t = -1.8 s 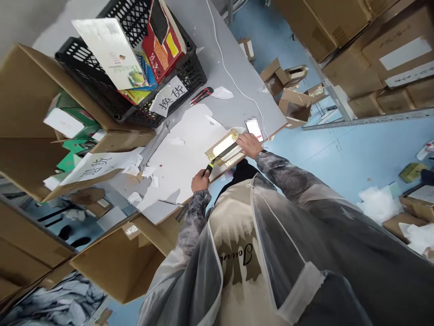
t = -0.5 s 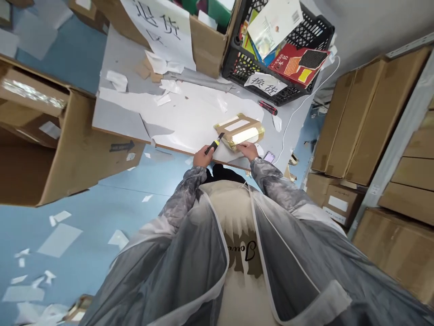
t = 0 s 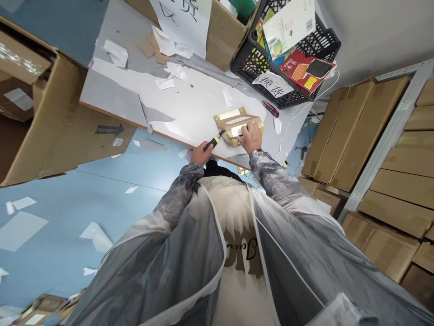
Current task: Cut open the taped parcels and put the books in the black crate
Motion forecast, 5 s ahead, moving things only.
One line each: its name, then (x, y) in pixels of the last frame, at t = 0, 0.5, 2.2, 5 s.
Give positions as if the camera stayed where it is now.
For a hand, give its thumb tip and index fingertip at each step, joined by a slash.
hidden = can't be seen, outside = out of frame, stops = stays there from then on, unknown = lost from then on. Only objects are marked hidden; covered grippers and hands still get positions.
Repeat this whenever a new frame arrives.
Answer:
small taped cardboard parcel: (237, 126) (235, 128) (236, 146) hidden
black and yellow utility knife: (213, 142) (214, 141) (191, 134) (196, 125)
left hand: (212, 144)/(213, 148) (213, 143)/(214, 145) (192, 140)/(189, 137) unknown
right hand: (235, 137)/(239, 130) (229, 134)/(230, 123) (247, 150)/(248, 152) unknown

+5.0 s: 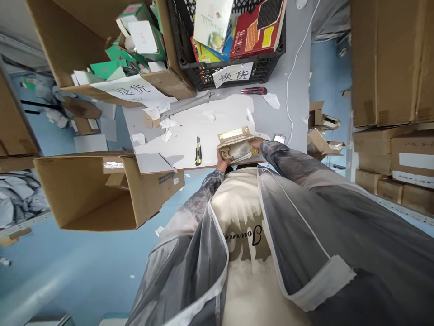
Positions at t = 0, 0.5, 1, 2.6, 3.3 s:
small taped cardboard parcel: hidden (237, 146) (235, 145) (233, 137) (233, 135)

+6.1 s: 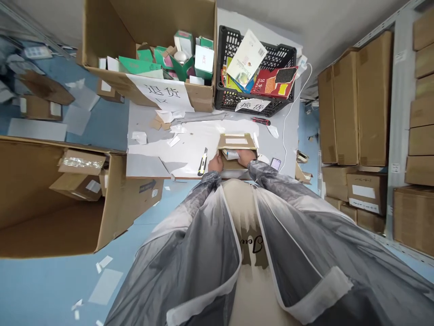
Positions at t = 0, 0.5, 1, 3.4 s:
small taped cardboard parcel: (236, 150) (212, 132) (215, 133) (219, 135)
yellow book with blue spine: hidden (244, 139) (243, 156) (237, 172)
white foam wrapping sleeve: hidden (225, 146) (226, 148) (263, 139)
left hand: (222, 157)/(219, 155) (203, 140)/(203, 139) (203, 138)/(194, 135) (236, 172)/(223, 163)
right hand: (236, 159)/(232, 152) (241, 149)/(243, 142) (252, 152)/(250, 150) (274, 141)/(273, 141)

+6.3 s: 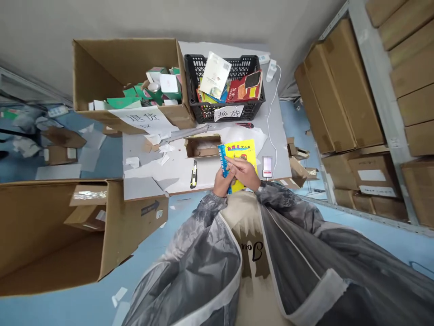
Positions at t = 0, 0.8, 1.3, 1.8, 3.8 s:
small taped cardboard parcel: (203, 146) (203, 146) (203, 146) (203, 146) (212, 141)
yellow book with blue spine: (238, 164) (228, 166) (227, 165) (208, 161) (220, 91)
left hand: (234, 166)/(233, 169) (211, 158)/(220, 157) (201, 164)/(211, 165) (197, 177)/(205, 164) (207, 151)/(199, 148)
right hand: (226, 165)/(221, 154) (212, 168)/(213, 174) (213, 162)/(219, 170) (199, 172)/(209, 155) (240, 163)/(234, 165)

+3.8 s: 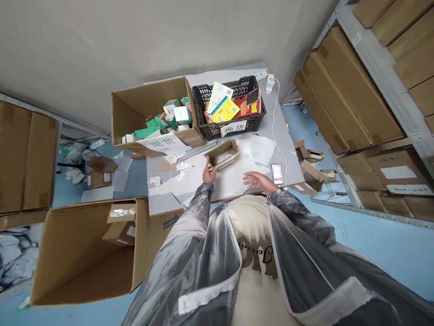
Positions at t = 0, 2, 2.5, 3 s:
small taped cardboard parcel: (222, 155) (240, 192) (243, 185) hidden
white foam wrapping sleeve: (258, 149) (258, 149) (258, 149) (259, 158)
right hand: (249, 173)/(244, 176) (252, 180)/(248, 186) (255, 170)/(256, 176) (262, 157)/(275, 154)

